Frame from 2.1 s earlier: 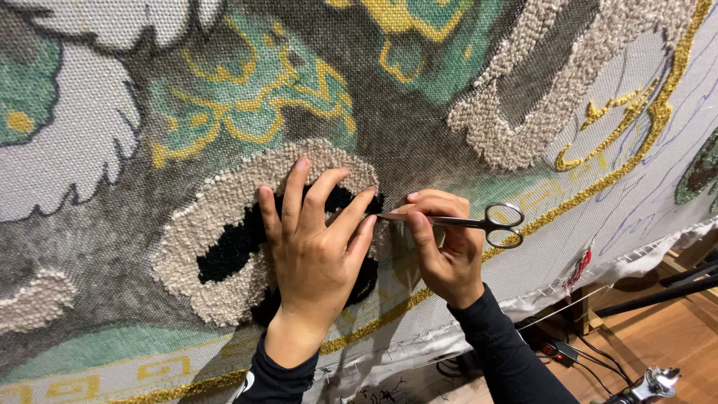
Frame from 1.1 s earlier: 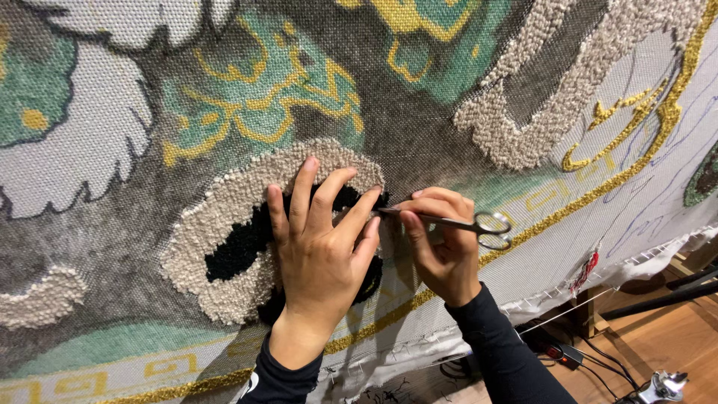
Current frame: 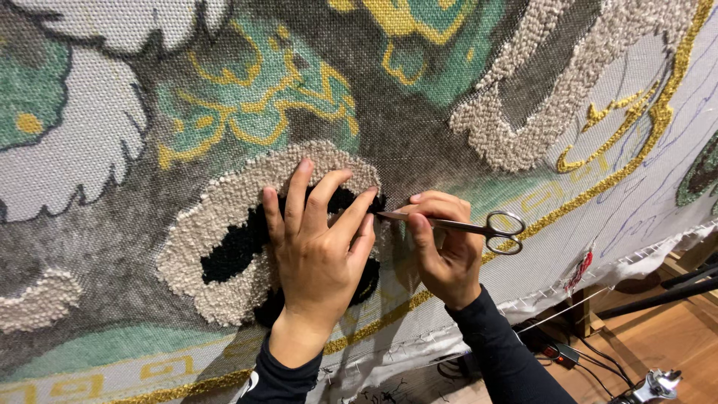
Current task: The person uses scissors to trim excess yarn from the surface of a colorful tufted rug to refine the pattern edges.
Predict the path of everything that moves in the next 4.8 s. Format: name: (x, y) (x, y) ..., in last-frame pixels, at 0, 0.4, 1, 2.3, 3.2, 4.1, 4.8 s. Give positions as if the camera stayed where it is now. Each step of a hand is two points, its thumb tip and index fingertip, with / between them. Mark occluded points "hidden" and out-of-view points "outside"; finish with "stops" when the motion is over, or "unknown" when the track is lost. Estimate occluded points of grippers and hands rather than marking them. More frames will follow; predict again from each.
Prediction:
small silver scissors: (451, 224) (437, 228) (437, 232) (437, 228) (449, 234) (436, 237) (441, 237)
right hand: (411, 215)/(412, 210) (397, 219)/(397, 211) (396, 218)/(396, 213) (397, 218)/(395, 210) (407, 219)/(405, 214) (396, 223)/(396, 215) (401, 221)/(401, 215)

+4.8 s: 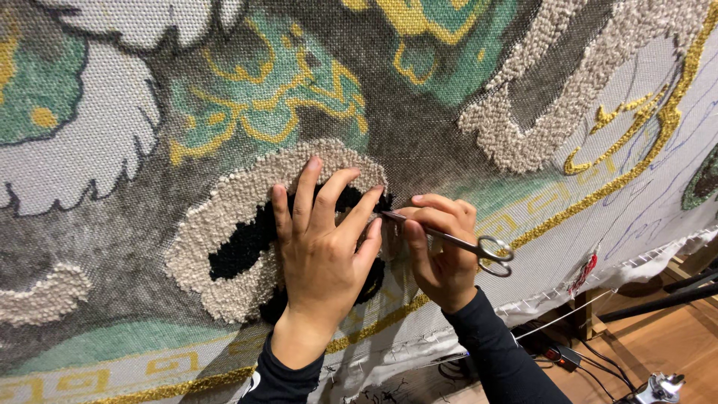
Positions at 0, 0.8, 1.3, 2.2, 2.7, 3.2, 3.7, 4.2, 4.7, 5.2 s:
small silver scissors: (448, 238) (495, 222) (490, 227) (452, 239) (466, 236) (462, 234) (459, 233) (467, 236) (453, 235) (460, 236)
left hand: (380, 222)/(376, 193) (376, 285)/(385, 223) (388, 268)/(390, 191) (363, 287)/(379, 226) (356, 288)/(389, 217) (358, 289)/(387, 215) (359, 291)/(386, 214) (361, 292)/(388, 214) (357, 298)/(386, 218) (369, 296)/(388, 214)
right hand: (407, 221)/(408, 215) (462, 220)/(462, 205) (452, 227)/(450, 208) (415, 231)/(409, 216) (429, 233)/(429, 218) (428, 230)/(422, 215) (419, 227)/(416, 214) (429, 231)/(429, 216) (414, 225)/(415, 213) (423, 229)/(422, 217)

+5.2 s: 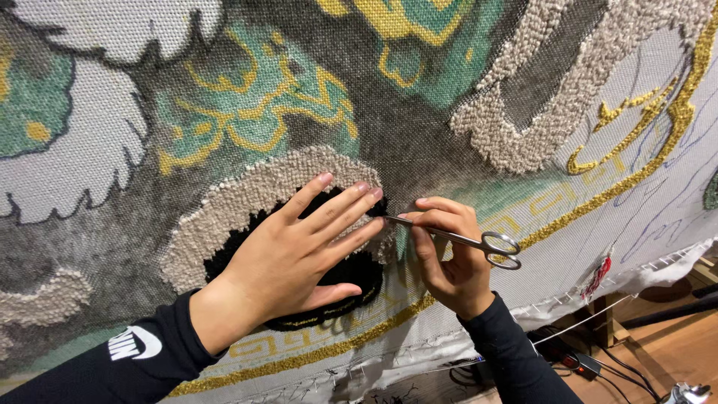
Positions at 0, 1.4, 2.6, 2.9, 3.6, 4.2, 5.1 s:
small silver scissors: (453, 237) (459, 237) (451, 235) (450, 237) (438, 242) (436, 242) (456, 244)
left hand: (361, 297)/(380, 215) (367, 300)/(382, 215) (370, 302)/(376, 214) (378, 302)/(376, 213) stops
right hand: (416, 230)/(415, 218) (421, 228)/(422, 217) (413, 223)/(411, 213) (412, 224)/(414, 215) (403, 227)/(403, 218) (400, 226)/(402, 218) (418, 227)/(419, 217)

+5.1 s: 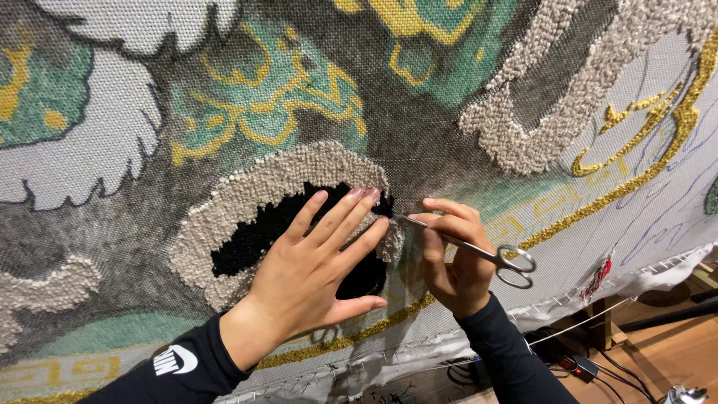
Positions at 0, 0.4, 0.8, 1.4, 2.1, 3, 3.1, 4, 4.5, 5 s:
small silver scissors: (467, 246) (455, 242) (458, 242) (447, 241) (460, 244) (454, 242) (468, 243) (462, 237) (462, 233) (472, 221)
left hand: (388, 306)/(381, 215) (389, 305)/(383, 213) (391, 305)/(384, 210) (391, 302)/(383, 209) (392, 302)/(384, 208) stops
right hand: (428, 228)/(429, 218) (416, 225)/(422, 216) (419, 225)/(422, 217) (412, 224)/(414, 216) (421, 227)/(426, 218) (416, 222)/(417, 215) (430, 224)/(432, 215) (421, 228)/(427, 209) (424, 220)/(427, 209) (435, 213)/(434, 204)

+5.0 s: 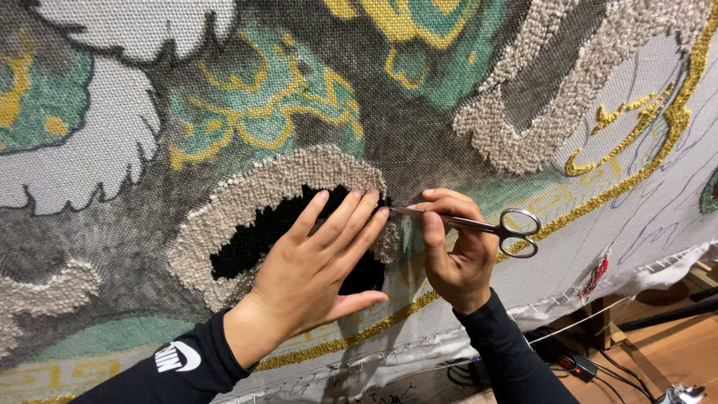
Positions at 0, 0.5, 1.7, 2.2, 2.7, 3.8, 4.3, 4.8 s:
small silver scissors: (466, 222) (470, 216) (468, 217) (467, 222) (464, 227) (454, 240) (463, 243) (446, 233)
left hand: (387, 300)/(380, 206) (392, 303)/(384, 209) (393, 305)/(386, 210) (392, 312)/(389, 220) (392, 311)/(386, 216) (394, 309)/(376, 210) (394, 308)/(370, 207) (394, 307)/(377, 204)
right hand: (429, 215)/(428, 206) (435, 211)/(433, 203) (430, 209)/(427, 203) (430, 216)/(428, 208) (426, 220)/(426, 211) (416, 221)/(420, 210) (421, 225)/(426, 213) (409, 217)/(406, 205)

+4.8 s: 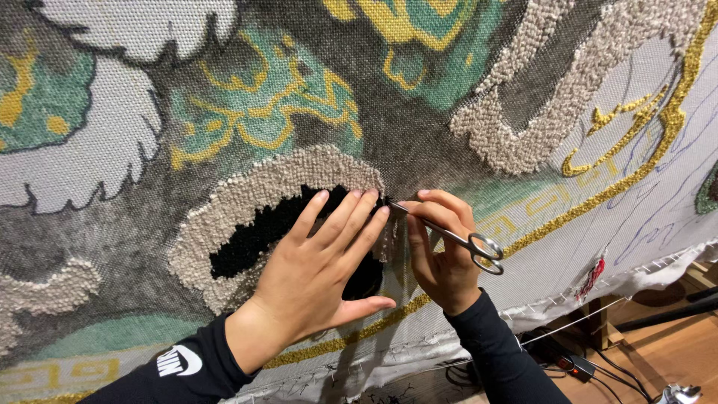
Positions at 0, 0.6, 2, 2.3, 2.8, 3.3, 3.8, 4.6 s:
small silver scissors: (448, 233) (450, 231) (451, 227) (444, 227) (450, 227) (467, 231) (450, 227) (458, 228)
right hand: (410, 217)/(408, 205) (412, 218)/(412, 208) (411, 213)/(412, 200) (408, 213)/(409, 201) (413, 215)/(413, 203) (429, 216)/(430, 206) (412, 214)/(411, 202) (421, 214)/(422, 205)

